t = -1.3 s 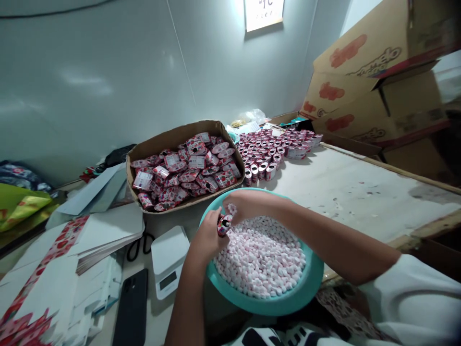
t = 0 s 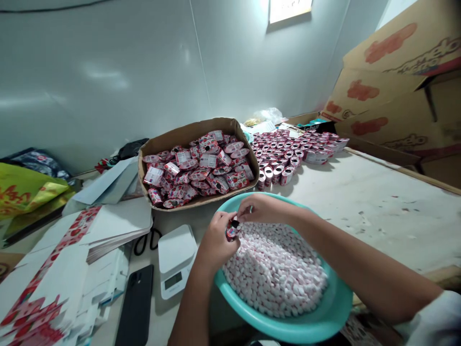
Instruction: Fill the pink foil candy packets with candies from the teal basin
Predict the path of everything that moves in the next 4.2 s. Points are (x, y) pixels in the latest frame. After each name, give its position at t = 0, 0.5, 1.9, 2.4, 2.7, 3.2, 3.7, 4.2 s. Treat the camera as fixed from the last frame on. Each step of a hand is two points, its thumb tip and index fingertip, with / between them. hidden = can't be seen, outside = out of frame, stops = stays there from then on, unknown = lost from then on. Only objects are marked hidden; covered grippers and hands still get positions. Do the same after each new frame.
handful of pale pink candies: hidden hidden hidden hidden hidden (246, 214) (236, 220) (240, 221)

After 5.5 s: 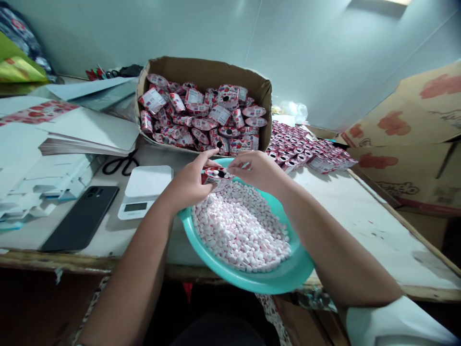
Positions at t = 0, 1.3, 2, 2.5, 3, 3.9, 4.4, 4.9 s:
pink foil candy packet: (215, 176) (212, 177) (213, 172) (212, 171) (217, 179) (222, 171) (220, 174) (326, 148)
left hand: (216, 183)/(220, 150) (217, 185)/(221, 159) (217, 182)/(218, 153) (221, 182)/(220, 155) (203, 172)/(216, 154) (211, 166)/(209, 167) (218, 170)/(219, 169) (220, 172)/(217, 169)
right hand: (228, 168)/(227, 172) (228, 172)/(213, 175) (220, 175)/(214, 160) (218, 180)/(212, 165) (217, 185)/(213, 175) (219, 177)/(218, 165) (214, 182)/(216, 173) (324, 151)/(328, 143)

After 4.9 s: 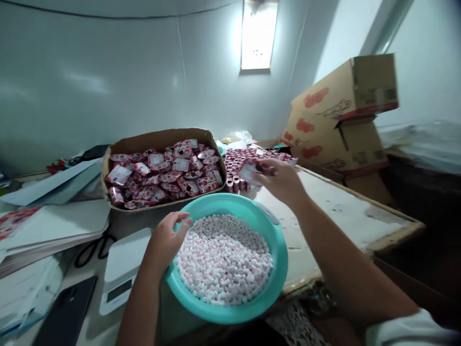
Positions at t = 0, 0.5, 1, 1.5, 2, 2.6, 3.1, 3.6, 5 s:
pink foil candy packet: (254, 172) (293, 210) (283, 185) (271, 183) stops
pink foil candy packet: hidden hidden hidden hidden (203, 180) (193, 222) (194, 230) (195, 231) (192, 228)
left hand: (190, 218)/(189, 215) (193, 221)/(192, 221) (193, 221)/(190, 224) (190, 220)/(185, 209) (192, 230)/(195, 225) (200, 229)/(190, 216) (192, 238)/(200, 223) (192, 241)/(200, 225) (190, 238)/(197, 220)
right hand: (253, 174)/(255, 167) (287, 212)/(289, 206) (277, 187)/(283, 186) (268, 172)/(268, 165) (203, 186)/(205, 181) (209, 218)/(203, 199) (260, 295)/(221, 254) unknown

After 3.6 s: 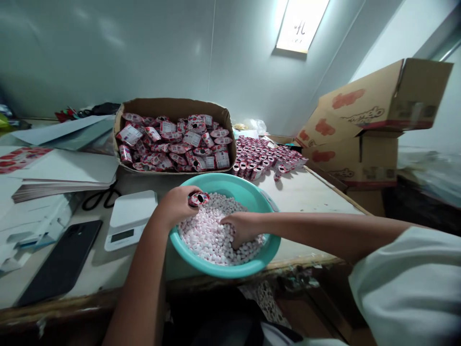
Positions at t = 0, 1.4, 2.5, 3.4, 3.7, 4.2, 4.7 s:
left hand: (194, 208)/(203, 196) (192, 205)/(201, 191) (194, 205)/(199, 194) (195, 201)/(199, 187) (194, 202)/(198, 184) stops

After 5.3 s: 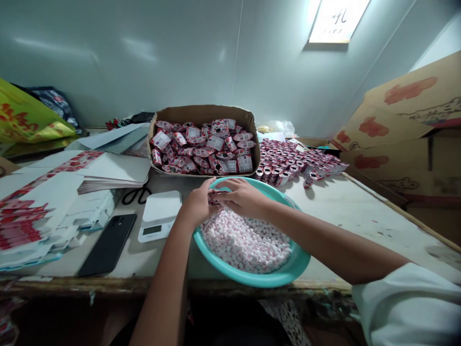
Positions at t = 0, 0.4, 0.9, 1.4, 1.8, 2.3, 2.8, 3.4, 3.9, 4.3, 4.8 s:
left hand: (220, 207)/(216, 178) (219, 204)/(216, 178) (217, 204)/(218, 182) (221, 209)/(223, 186) (218, 205)/(219, 182) (215, 204)/(221, 186) (216, 208)/(223, 188) (217, 208)/(221, 187) (215, 207)/(223, 192) stops
right hand: (222, 199)/(211, 200) (232, 196)/(224, 190) (248, 262)/(238, 239) (228, 205)/(224, 199) (234, 212)/(226, 191) (247, 274)/(226, 231) (236, 226)/(227, 214) (231, 205)/(223, 187) (243, 275)/(222, 233) (241, 260)/(239, 244) (222, 203)/(216, 193)

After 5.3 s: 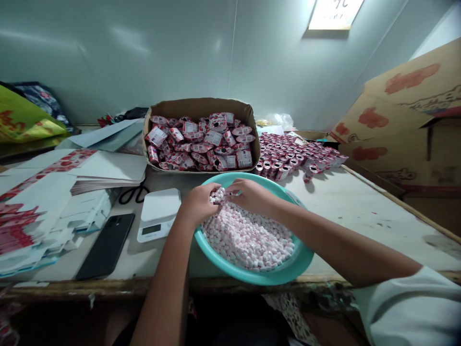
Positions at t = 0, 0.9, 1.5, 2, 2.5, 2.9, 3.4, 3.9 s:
pink foil candy packet: (218, 197) (218, 198) (217, 197) (219, 197) (222, 193) (229, 198) (233, 193) (235, 191)
left hand: (221, 204)/(223, 187) (221, 204)/(220, 195) (220, 204)/(219, 189) (218, 203)/(215, 194) (219, 201)/(216, 196) (221, 205)/(223, 194) (221, 201)/(222, 189) (216, 202)/(214, 187)
right hand: (226, 196)/(224, 198) (226, 198)/(221, 197) (224, 204)/(219, 200) (224, 204)/(229, 205) (223, 205)/(220, 192) (239, 200)/(230, 195) (239, 195)/(230, 186) (234, 194)/(230, 184)

